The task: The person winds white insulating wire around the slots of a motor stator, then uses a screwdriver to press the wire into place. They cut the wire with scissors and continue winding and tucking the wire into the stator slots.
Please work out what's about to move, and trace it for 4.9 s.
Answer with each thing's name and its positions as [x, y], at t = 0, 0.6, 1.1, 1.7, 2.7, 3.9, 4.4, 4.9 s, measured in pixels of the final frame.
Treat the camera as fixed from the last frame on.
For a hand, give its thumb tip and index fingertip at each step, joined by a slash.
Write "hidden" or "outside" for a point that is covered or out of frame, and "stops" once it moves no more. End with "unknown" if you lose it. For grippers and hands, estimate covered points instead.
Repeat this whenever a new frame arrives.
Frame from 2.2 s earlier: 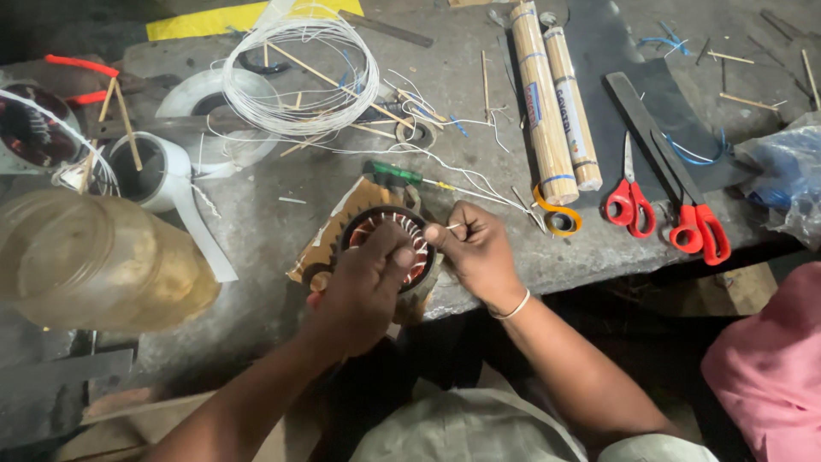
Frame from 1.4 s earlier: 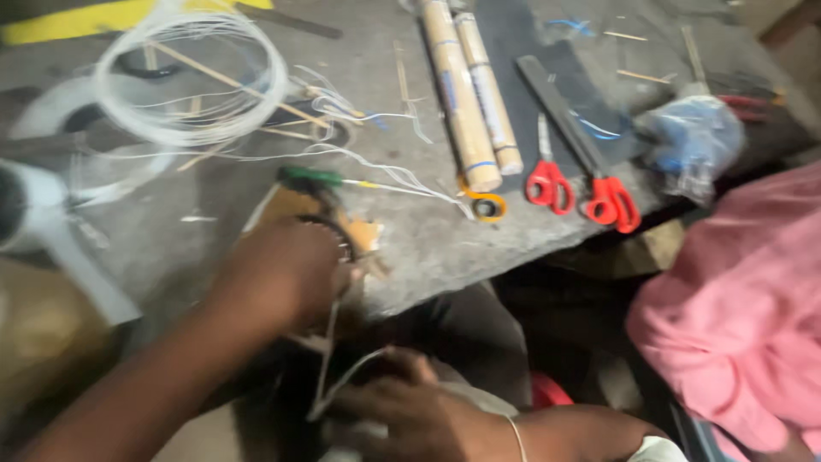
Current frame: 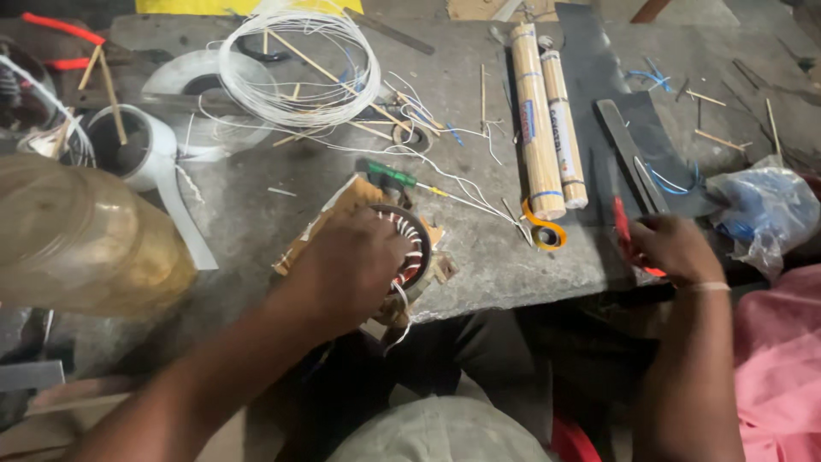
motor stator with copper windings: [395, 250] [400, 267] [389, 271] [391, 276] [380, 255] stops
small red-handled scissors: [622, 225] [518, 262] [465, 265] [451, 266] [601, 261] [603, 247] stops
short length of white binding wire: [404, 308] [403, 314] [400, 314] [402, 316] [573, 158] [505, 141] [498, 142] [495, 18]
left hand: [394, 274]/[392, 262] [399, 252]/[393, 252] [407, 251]/[399, 251] [408, 252]/[398, 257] [624, 28]/[609, 34] [354, 160]/[357, 144] [213, 318]/[211, 313] [244, 322]/[239, 315]
right hand: [627, 227]/[625, 241] [549, 308]/[552, 252] [492, 305]/[494, 250] [468, 311]/[476, 239] [607, 287]/[622, 273] [576, 208]/[577, 201] [568, 172]/[575, 169] outside

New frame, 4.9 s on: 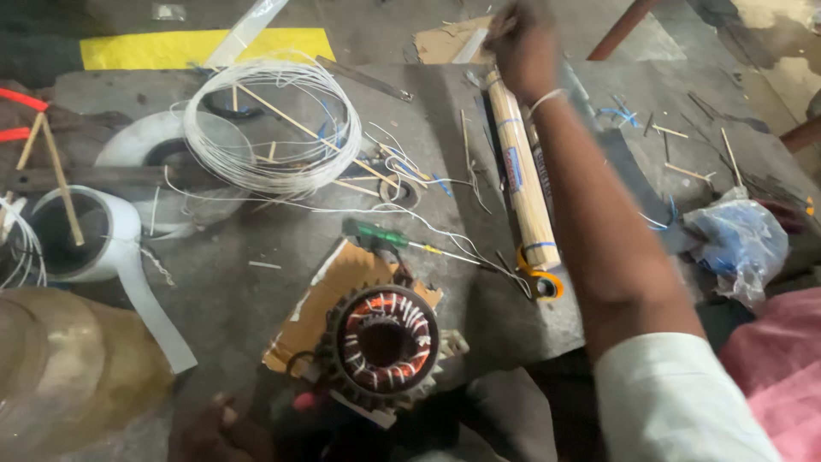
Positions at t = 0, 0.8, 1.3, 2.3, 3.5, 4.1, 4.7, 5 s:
motor stator with copper windings: [385, 343] [385, 343] [387, 332] [392, 315] [394, 311] [396, 312] [388, 324] [388, 324]
green-handled screwdriver: [413, 244] [416, 243] [479, 205] [396, 342] [393, 354] [367, 371] [497, 334] [454, 301]
short length of white binding wire: [477, 74] [454, 93] stops
left hand: [226, 401]/[219, 394] [281, 375]/[266, 358] [313, 316]/[314, 299] [321, 301]/[331, 286] [321, 305]/[329, 290] [325, 307]/[334, 294] [388, 375]/[346, 295] [386, 327]/[375, 285]
right hand: [479, 15]/[487, 6] [461, 260]/[458, 244] [521, 181]/[527, 173] [486, 233]/[476, 223] [500, 251]/[470, 248] [507, 276]/[466, 263] [635, 223]/[614, 213] [490, 312]/[497, 219]

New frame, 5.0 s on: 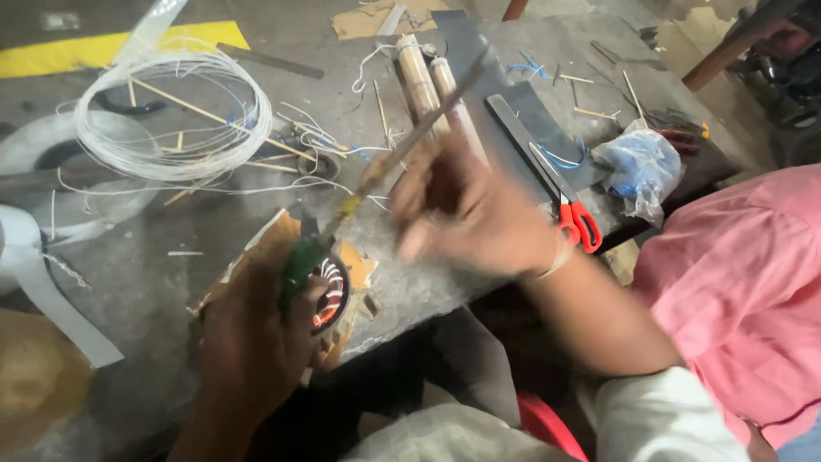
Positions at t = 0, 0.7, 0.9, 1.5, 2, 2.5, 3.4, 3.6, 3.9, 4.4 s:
motor stator with copper windings: [326, 293] [326, 274] [327, 275] [330, 271] [326, 277] [318, 293] [319, 283] [334, 261] [336, 248] [319, 265]
green-handled screwdriver: [333, 228] [361, 223] [351, 244] [384, 211] [362, 232] [487, 148] [291, 227] [328, 204] [353, 190] [429, 189]
torn brown cardboard mat: [276, 250] [276, 250] [276, 250] [276, 250] [276, 250] [276, 250] [267, 304] [269, 306] [283, 320] [300, 335]
left hand: [318, 290]/[302, 254] [256, 279]/[268, 253] [250, 278]/[265, 253] [300, 222]/[319, 209] [330, 225]/[359, 203] [201, 281]/[206, 257] [251, 322]/[236, 294] [259, 317]/[248, 296] [255, 349]/[252, 308] [219, 321]/[208, 299]
right hand: [389, 245]/[383, 159] [352, 236]/[345, 233] [344, 258]/[337, 250] [385, 216]/[372, 210] [351, 235]/[338, 228] [480, 137]/[471, 143] [277, 253]/[273, 234] [311, 222]/[328, 208] [327, 203]/[346, 198] [411, 190]/[409, 153]

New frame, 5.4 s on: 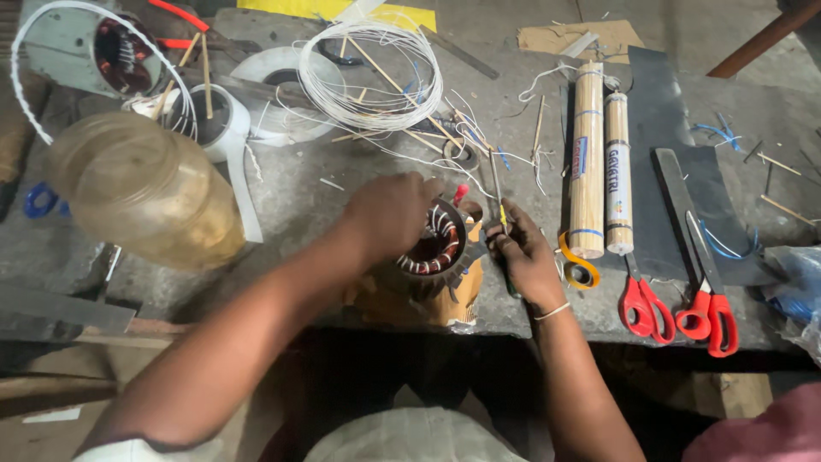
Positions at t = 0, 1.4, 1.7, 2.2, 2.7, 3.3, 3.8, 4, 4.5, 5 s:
motor stator with copper windings: [428, 244] [423, 241] [420, 241] [414, 240] [414, 237] [422, 238] [414, 240] [407, 247] [397, 248] [399, 242]
green-handled screwdriver: [505, 234] [493, 219] stops
left hand: [423, 205]/[434, 192] [418, 217]/[420, 182] [402, 218]/[409, 197] [395, 220]/[405, 189] [420, 209]/[436, 195] [432, 202]/[451, 203] [395, 217]/[398, 167] [380, 223]/[406, 186] [378, 236]/[371, 204] [373, 215]/[386, 192]
right hand: [499, 239]/[500, 200] [475, 227]/[453, 212] [467, 226]/[444, 211] [462, 230]/[446, 212] [462, 265]/[482, 231] [522, 227]/[517, 207] [470, 270]/[476, 236] [439, 304]/[455, 264] [435, 324]/[442, 280] [430, 320]/[442, 276]

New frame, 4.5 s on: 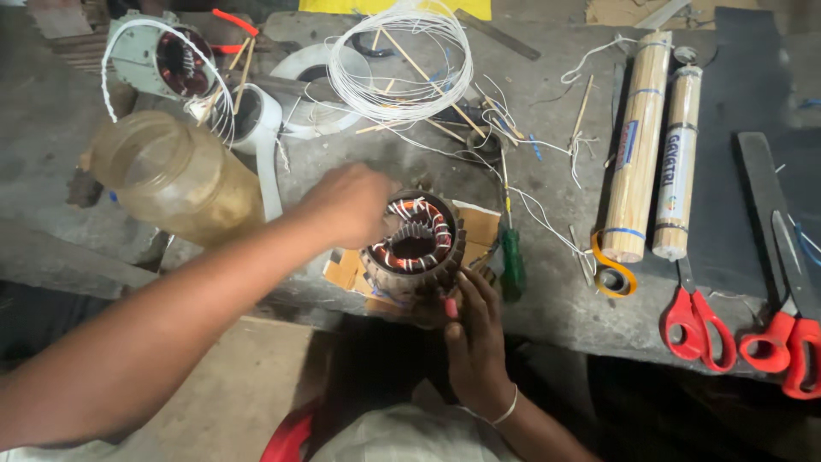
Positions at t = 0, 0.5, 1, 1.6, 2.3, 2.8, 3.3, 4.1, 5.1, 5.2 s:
motor stator with copper windings: [414, 240] [421, 234] [420, 231] [411, 250] [411, 245] [414, 248] [430, 240] [446, 239] [460, 246] [458, 242]
green-handled screwdriver: [509, 223] [509, 223] [509, 223] [509, 223] [509, 223] [509, 223] [518, 225] [634, 180] [477, 214] [482, 211]
left hand: [398, 228]/[394, 196] [400, 206]/[415, 184] [396, 224]/[404, 181] [404, 235]/[428, 187] [390, 239]/[384, 203] [411, 229]/[424, 185] [420, 197]/[420, 154] [418, 230]/[422, 195] [423, 227]/[445, 192] [426, 223]/[446, 183]
right hand: [450, 321]/[461, 276] [447, 317]/[463, 272] [464, 194]/[454, 169] [461, 229]/[444, 210] [463, 225]/[446, 210] [469, 229]/[449, 215] [524, 232]/[540, 202] [612, 192]/[611, 172] [470, 229]/[469, 218] [470, 232]/[470, 223]

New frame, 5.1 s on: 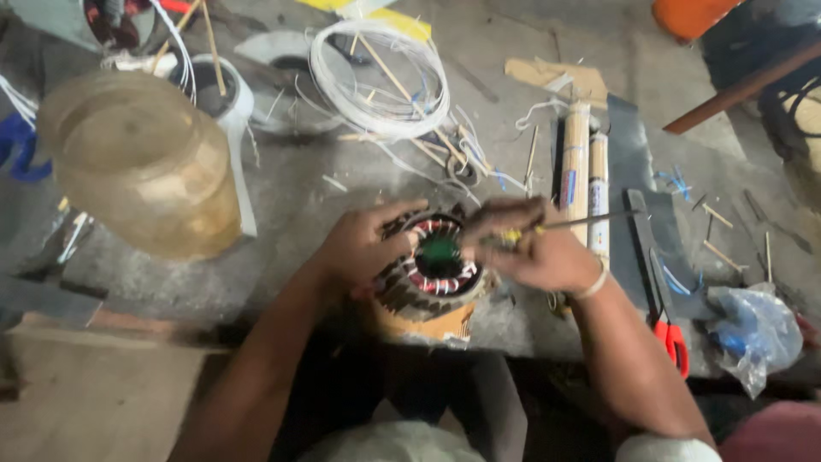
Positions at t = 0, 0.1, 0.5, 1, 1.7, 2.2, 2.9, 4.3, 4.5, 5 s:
motor stator with copper windings: [434, 263] [435, 259] [433, 261] [440, 261] [451, 270] stops
green-handled screwdriver: [494, 239] [499, 237] [489, 237] [483, 235] [522, 210] [495, 254] [509, 240] [499, 261] [516, 253] [541, 233]
left hand: [403, 243]/[417, 210] [409, 240]/[423, 202] [403, 242]/[416, 212] [411, 253]/[404, 207] [442, 211]/[424, 184] [413, 328]/[400, 242] [430, 349]/[407, 221] [438, 349]/[410, 248] [439, 360]/[406, 247] [447, 356]/[408, 262]
right hand: [467, 250]/[465, 239] [467, 253]/[465, 245] [466, 248]/[461, 234] [463, 252]/[463, 237] [493, 233]/[495, 220] [474, 274]/[465, 260] [490, 261]/[483, 244] [487, 264]/[477, 247] [491, 260]/[483, 244] [523, 239]/[509, 231]

